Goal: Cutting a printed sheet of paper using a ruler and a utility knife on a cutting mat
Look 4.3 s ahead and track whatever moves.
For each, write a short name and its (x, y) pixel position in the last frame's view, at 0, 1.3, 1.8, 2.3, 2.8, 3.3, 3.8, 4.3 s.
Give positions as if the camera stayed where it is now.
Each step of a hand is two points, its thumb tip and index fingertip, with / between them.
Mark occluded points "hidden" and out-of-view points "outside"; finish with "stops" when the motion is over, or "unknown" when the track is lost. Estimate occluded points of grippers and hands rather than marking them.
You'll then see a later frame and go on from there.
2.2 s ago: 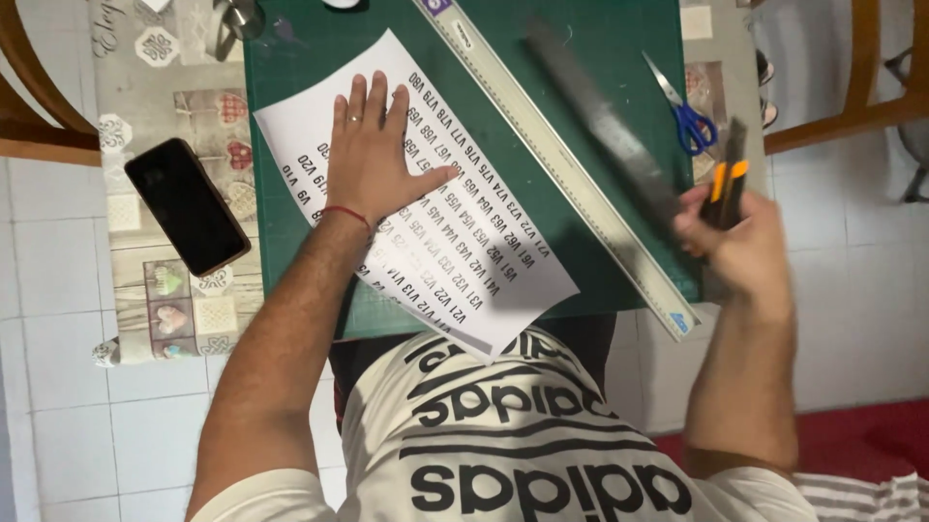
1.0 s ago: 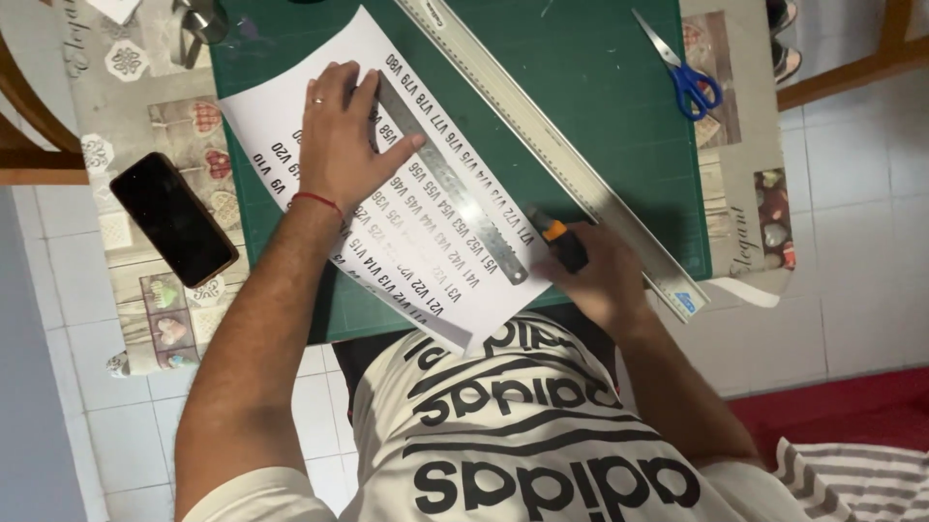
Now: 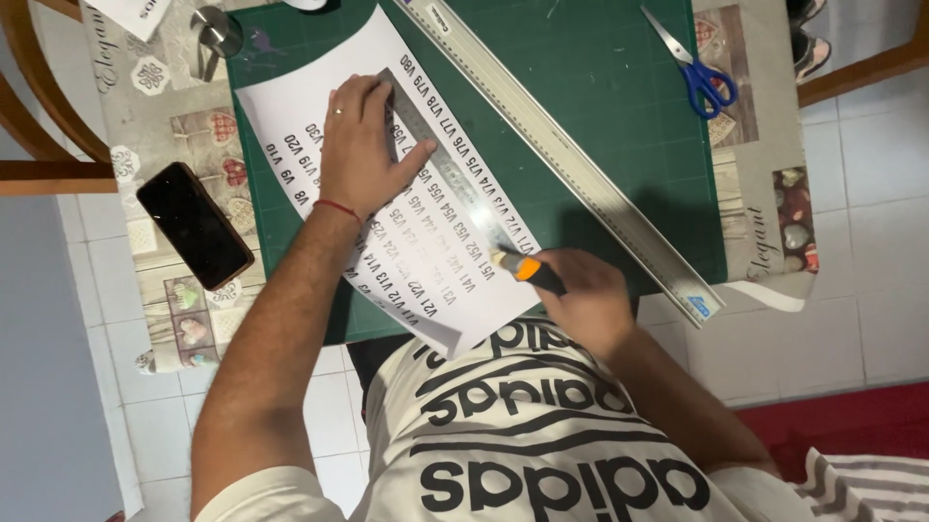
black and orange utility knife: (536, 271) (532, 267) (531, 267) (532, 265) (536, 256) (537, 249) stops
left hand: (433, 141)/(391, 83) (449, 160)/(395, 72) (449, 160)/(395, 70) (449, 159)/(395, 70) (450, 162)/(396, 71) (454, 169)/(394, 70) stops
right hand: (534, 280)/(532, 260) (521, 273)/(535, 257) (524, 272)/(534, 256) (522, 273)/(535, 256) (516, 273)/(542, 249) (520, 269)/(545, 248) stops

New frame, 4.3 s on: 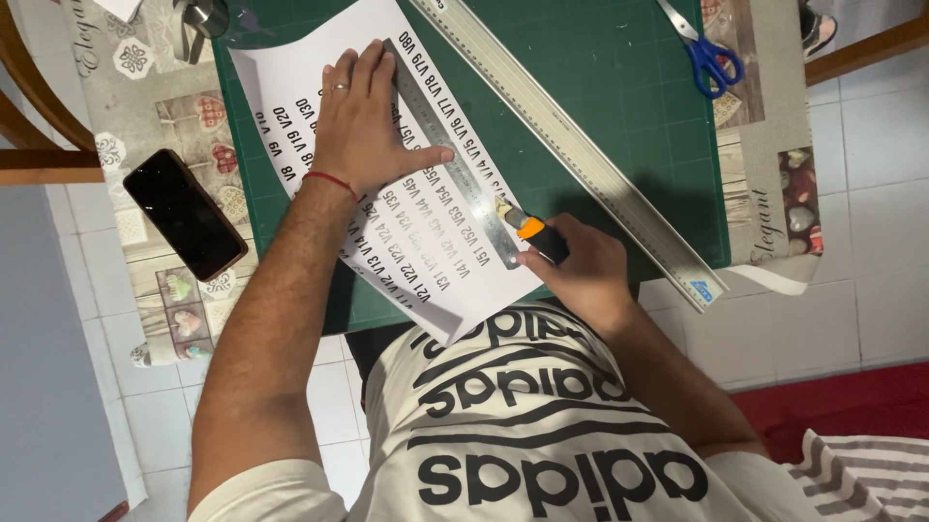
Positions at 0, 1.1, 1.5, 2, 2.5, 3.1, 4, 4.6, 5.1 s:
black and orange utility knife: (539, 235) (538, 226) (514, 173) (430, 69) (428, 75) (421, 69) (445, 116) (469, 154) (491, 184)
left hand: (451, 155)/(389, 50) (473, 206)/(405, 78) (472, 209)/(403, 79) (473, 210)/(404, 80) (473, 209)/(404, 78) (472, 207)/(407, 78) (471, 210)/(403, 79) stops
right hand: (521, 254)/(548, 239) (522, 254)/(542, 232) (526, 209)/(519, 155) (442, 90)/(433, 39) (441, 96)/(426, 48) (436, 92)/(420, 46) (462, 138)/(445, 91) (485, 180)/(473, 132) (505, 212)/(494, 164)

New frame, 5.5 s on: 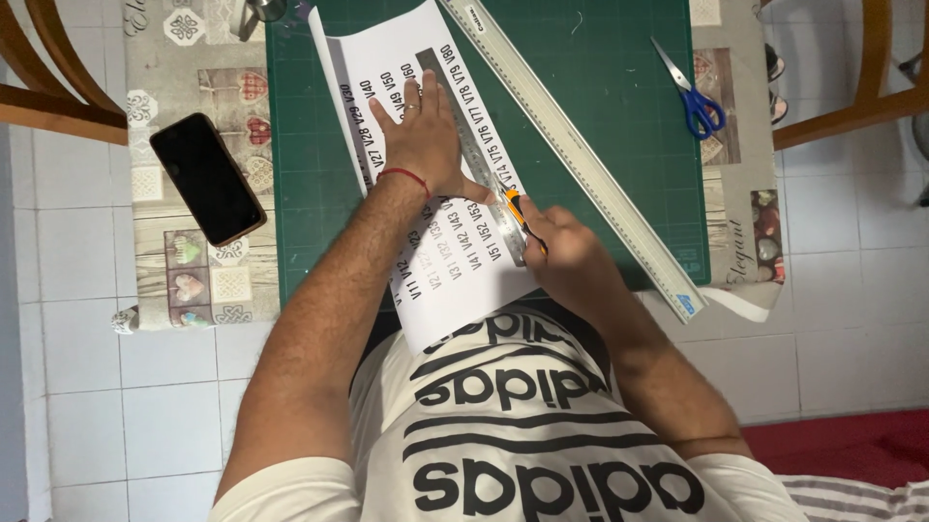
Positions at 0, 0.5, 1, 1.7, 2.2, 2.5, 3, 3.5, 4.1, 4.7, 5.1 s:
short steel ruler: (473, 158) (474, 158) (472, 157) (474, 159) (454, 157) (448, 159) (459, 152) stops
black and orange utility knife: (520, 213) (534, 244) (551, 275) (565, 294) (624, 246) (637, 222) (650, 212) (668, 188) (655, 229) (543, 236) (527, 244)
long white aluminium ruler: (572, 151) (572, 151) (572, 151) (572, 151) (572, 151) (572, 151) (579, 147) (588, 139) (636, 144) stops
left hand: (491, 210)/(440, 86) (490, 210)/(441, 86) (489, 211)/(440, 86) (490, 212)/(442, 86) (470, 205)/(416, 83) (463, 204)/(404, 87) (480, 198)/(413, 81) (485, 196)/(421, 82) (487, 198)/(424, 89) (489, 169)/(433, 83) (481, 166)/(428, 80)
right hand: (537, 239)/(525, 199) (545, 274)/(536, 229) (559, 313)/(553, 264) (573, 329)/(574, 275) (620, 265)/(627, 237) (632, 241)/(639, 219) (633, 236)/(660, 200) (647, 210)/(680, 183) (624, 239)/(655, 221) (529, 250)/(552, 243) (521, 254)/(539, 241)

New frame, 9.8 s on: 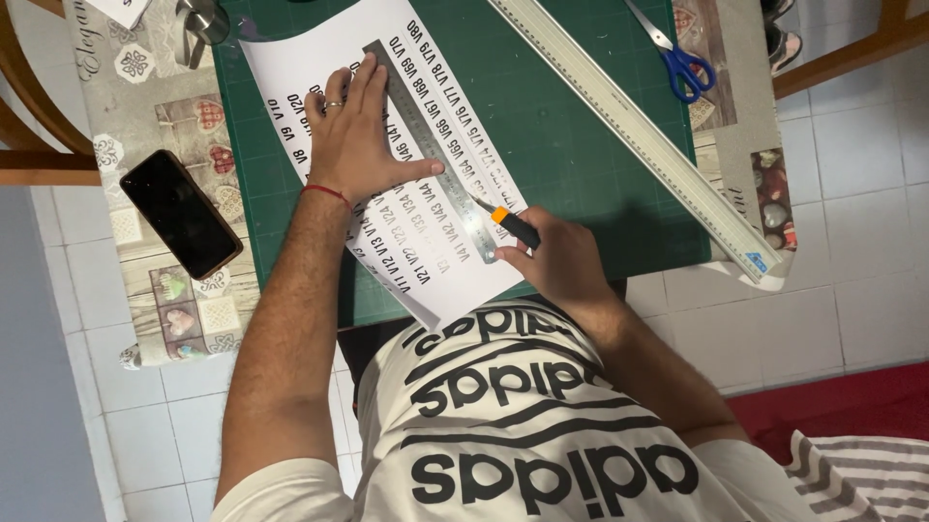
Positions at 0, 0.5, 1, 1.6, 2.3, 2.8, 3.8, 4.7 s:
white printed paper sheet: (396, 160) (397, 164) (403, 166) (414, 164) (416, 158) (417, 158) (409, 163) (407, 162)
black and orange utility knife: (512, 225) (511, 223) (493, 201) (414, 65) (404, 63) (405, 77) (449, 151) (500, 242)
left hand: (442, 170)/(381, 67) (442, 173)/(385, 70) (451, 203)/(386, 75) (452, 202)/(387, 75) (454, 198)/(393, 71) (454, 199)/(399, 73) (448, 201)/(384, 70) (450, 202)/(382, 69)
right hand: (497, 254)/(516, 228) (499, 256)/(517, 231) (506, 227)/(499, 190) (428, 88)/(417, 45) (418, 83)/(405, 43) (423, 102)/(405, 64) (466, 179)/(447, 139) (516, 275)/(509, 229)

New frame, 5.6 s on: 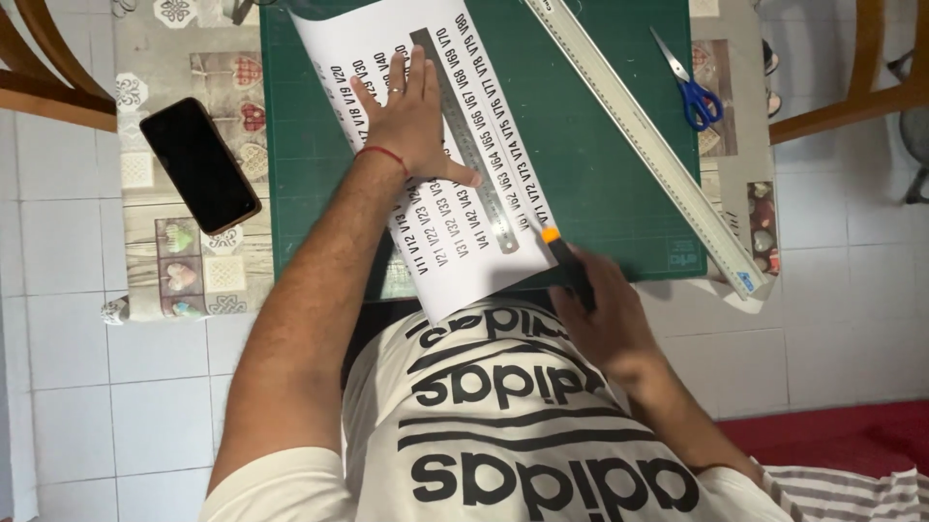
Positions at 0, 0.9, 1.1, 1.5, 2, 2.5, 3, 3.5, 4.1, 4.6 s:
white printed paper sheet: (433, 154) (433, 154) (435, 155) (450, 152) (447, 147) (449, 152) (459, 151) (454, 156) (442, 154) (450, 150)
black and orange utility knife: (565, 258) (520, 217) (519, 216) (519, 217) (528, 213) (534, 206) (533, 210) (532, 214) (531, 213) (528, 221)
left hand: (476, 194)/(428, 60) (427, 202)/(425, 156) (380, 200)/(393, 181) (293, 221)/(296, 199) (432, 168)/(434, 153) (479, 125)/(474, 123) outside outside (448, 173)/(412, 76) (459, 168)/(414, 91)
right hand: (552, 288)/(558, 246) (495, 256)/(527, 206) (496, 254)/(527, 206) (494, 252)/(526, 207) (500, 251)/(535, 205) (508, 250)/(541, 207) (510, 248)/(538, 206) (510, 252)/(537, 212) (519, 248)/(544, 212) (521, 249)/(541, 219)

